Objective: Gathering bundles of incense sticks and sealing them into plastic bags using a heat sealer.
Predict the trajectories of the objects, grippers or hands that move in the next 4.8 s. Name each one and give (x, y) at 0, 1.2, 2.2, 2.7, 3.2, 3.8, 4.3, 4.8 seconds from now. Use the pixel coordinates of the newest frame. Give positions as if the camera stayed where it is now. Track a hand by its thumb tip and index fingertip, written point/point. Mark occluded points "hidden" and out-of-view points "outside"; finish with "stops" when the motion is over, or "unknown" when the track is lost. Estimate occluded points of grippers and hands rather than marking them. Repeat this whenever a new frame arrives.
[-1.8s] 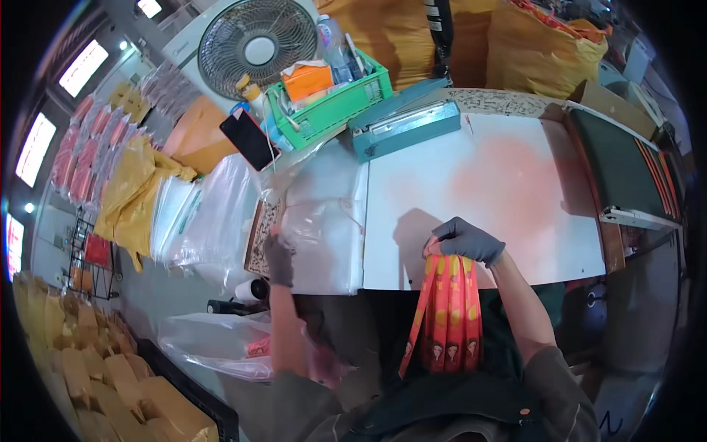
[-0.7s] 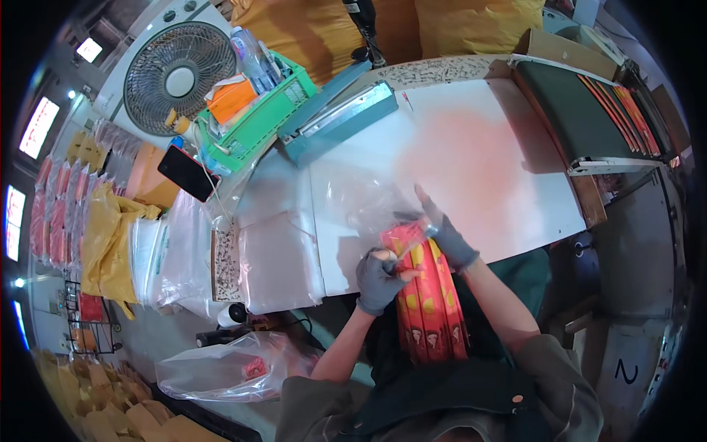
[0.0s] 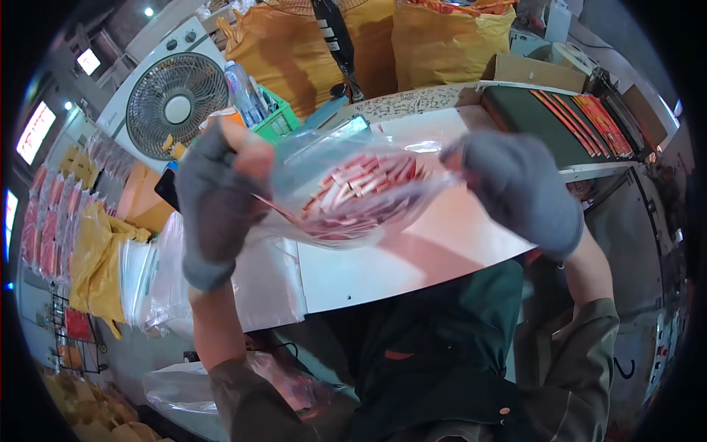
bundle of red incense packets: (362, 197) (338, 208) (357, 183) (354, 210) (337, 214) stops
bundle of red incense packets: (583, 125) (583, 125) (583, 125) (583, 125) (583, 125) (583, 125) (524, 141) (536, 130)
small clear plastic bag: (356, 199) (340, 217) (356, 188) (355, 211) (337, 210) stops
teal heat sealer: (326, 133) (326, 133) (306, 155) (316, 148) stops
left hand: (280, 169)/(266, 168) (330, 210)/(309, 186) (330, 174)/(327, 166) (328, 204)/(330, 204) (423, 191)/(406, 166) (435, 166)/(421, 149) (434, 158)/(424, 143) (449, 153)/(435, 136)
right hand: (466, 180)/(464, 163) (376, 213)/(364, 191) (333, 110)/(339, 108) (385, 182)/(380, 159) (503, 224)/(507, 221) (581, 128)/(587, 122) (605, 134)/(623, 137) (564, 122)/(570, 123)

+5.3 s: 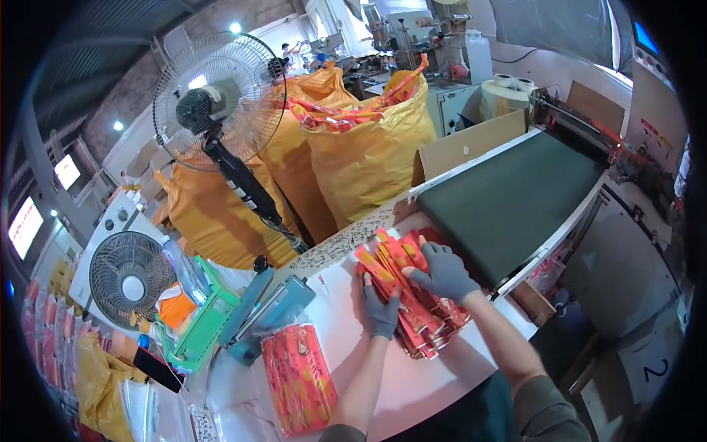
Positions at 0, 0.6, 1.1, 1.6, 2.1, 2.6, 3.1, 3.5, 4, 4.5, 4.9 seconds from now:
bundle of red incense packets: (411, 293) (409, 382) (397, 345) (393, 397) (402, 441) outside outside (397, 440) (390, 412) (334, 415) (328, 390)
small clear plastic bag: hidden hidden hidden hidden hidden (237, 414) (306, 407) (350, 408) (380, 421) (316, 426) (310, 386)
left hand: (394, 288)/(363, 273) (392, 396)/(389, 386) (393, 430)/(344, 372) (400, 433)/(334, 374) (364, 430)/(344, 404) (216, 431)/(225, 432) (277, 404)/(279, 403) outside (311, 406)/(308, 402) (294, 411)/(289, 406) (314, 388)/(308, 367)
right hand: (403, 274)/(422, 235) (418, 398)/(416, 364) (409, 413)/(404, 359) (385, 437)/(400, 349) (351, 410)/(348, 411) (341, 415)/(339, 413) (350, 414)/(351, 413) (398, 441)/(392, 402) (425, 391)/(412, 377) (328, 431)/(320, 397) (256, 325)/(261, 300)

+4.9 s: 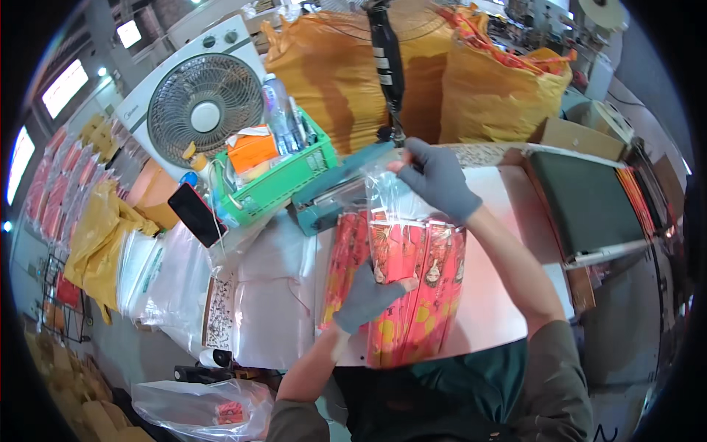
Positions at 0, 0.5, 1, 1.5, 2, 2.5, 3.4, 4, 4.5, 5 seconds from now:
bundle of red incense packets: (346, 265) (346, 265) (346, 265) (322, 373) (155, 411) hidden hidden hidden hidden hidden
bundle of red incense packets: (413, 290) (386, 243) (387, 243) (373, 301) (165, 357) (233, 413) hidden hidden hidden hidden
bundle of red incense packets: (635, 202) (635, 202) (635, 202) (635, 202) (635, 202) (635, 202) (635, 202) (635, 202) (635, 202) (560, 213)
small clear plastic bag: (346, 265) (346, 265) (346, 265) (322, 373) (155, 411) hidden hidden hidden hidden hidden
small clear plastic bag: (411, 276) (384, 239) (385, 241) (368, 294) (159, 350) (233, 413) hidden hidden hidden hidden
large translucent plastic bag: (208, 409) (208, 409) (208, 409) (208, 409) (219, 414) (213, 423) (209, 440) hidden hidden hidden
left hand: (412, 281)/(406, 256) (354, 221)/(353, 210) (352, 217)/(359, 216) (341, 293)/(337, 270) (155, 405)/(142, 397) (176, 432)/(151, 411) outside (276, 321)/(247, 284) (454, 258)/(449, 229) (470, 237)/(466, 215)
right hand: (385, 188)/(399, 165) (377, 151)/(388, 147) (393, 156)/(395, 137) (408, 282)/(389, 275) (168, 355)/(163, 328) (251, 428)/(230, 405) (221, 431)/(214, 428) (490, 288)/(491, 282) (618, 206)/(629, 207) (633, 207)/(643, 211)

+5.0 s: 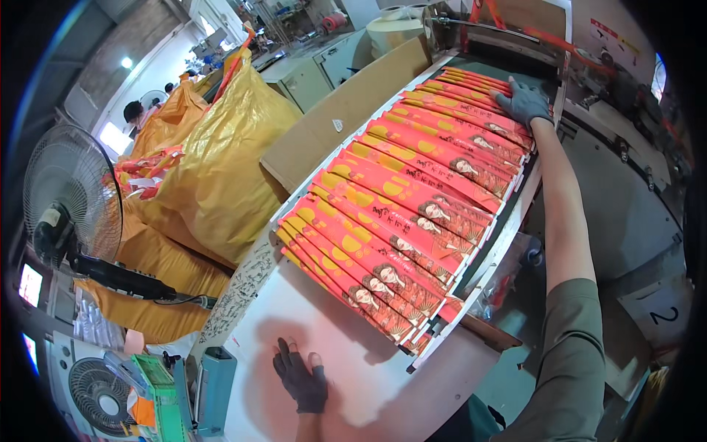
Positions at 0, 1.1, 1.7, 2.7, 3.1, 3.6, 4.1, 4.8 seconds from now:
bundle of red incense packets: (409, 199) (345, 318) (319, 338) (273, 378) (294, 367) outside outside outside
left hand: (311, 357)/(290, 342) (308, 364)/(280, 347) (301, 363)/(279, 347) (288, 384)/(264, 375) (277, 359)/(287, 343) outside outside outside
right hand: (493, 91)/(511, 77) (462, 35)/(489, 20) (458, 6)/outside (309, 342)/(310, 299) (286, 359)/(306, 306) outside outside outside

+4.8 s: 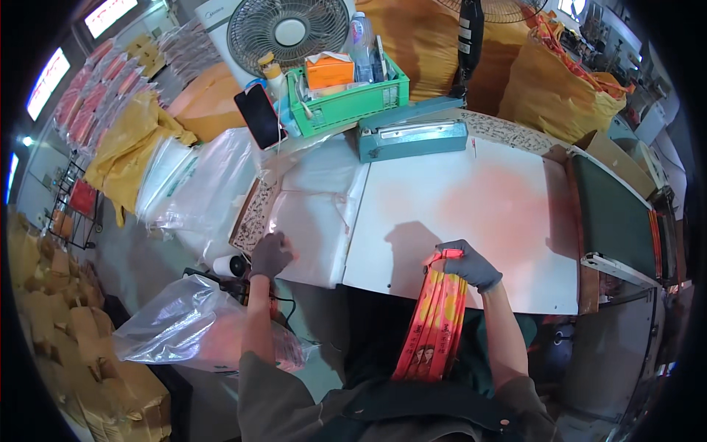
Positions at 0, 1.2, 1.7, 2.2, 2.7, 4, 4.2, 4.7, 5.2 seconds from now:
bundle of red incense packets: (435, 320) (431, 322) (424, 318) (471, 263) (475, 240) (412, 191) (425, 194) (418, 207) (409, 205)
small clear plastic bag: (309, 238) (384, 236) (414, 263) (466, 256) (474, 233) (409, 191) (422, 193) (416, 204) (408, 202)
teal heat sealer: (412, 133) (412, 133) (412, 133) (412, 133) (412, 133) (390, 133) (415, 135) stops
left hand: (298, 250)/(289, 240) (377, 233)/(383, 237) (419, 312)/(403, 309) (420, 231)/(416, 234) (473, 201)/(483, 190) (388, 182)/(398, 166) (405, 184)/(411, 173) (410, 191)/(406, 160) (496, 229)/(495, 205)
right hand: (431, 268)/(426, 266) (423, 264)/(420, 261) (445, 306)/(448, 271) (511, 290)/(511, 270) (480, 229)/(493, 195) (425, 108)/(431, 104) (448, 126)/(455, 112) (530, 285)/(536, 278) (612, 245)/(625, 237)

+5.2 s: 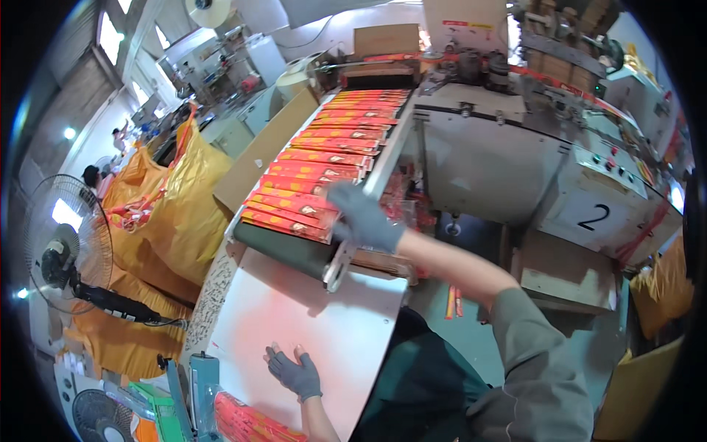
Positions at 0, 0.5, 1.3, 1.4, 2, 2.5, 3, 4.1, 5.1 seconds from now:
bundle of red incense packets: (329, 160) (317, 198) (286, 251) (275, 285) (283, 329) (333, 395) (280, 419) outside (368, 436)
small clear plastic bag: hidden hidden hidden hidden hidden hidden hidden outside (314, 426)
left hand: (295, 351)/(271, 347) (280, 334)/(260, 328) (255, 325)/(242, 323) (249, 332)/(241, 331) (268, 337)/(267, 327) (350, 426)/(322, 409) outside/(231, 416) outside (312, 427)/(310, 431)
right hand: (324, 222)/(320, 195) (363, 108)/(379, 84) (281, 246)/(294, 219) (270, 281)/(280, 249) (271, 331)/(262, 303) (366, 423)/(334, 390) outside/(234, 378) (306, 441)/outside (320, 424)/(305, 415)

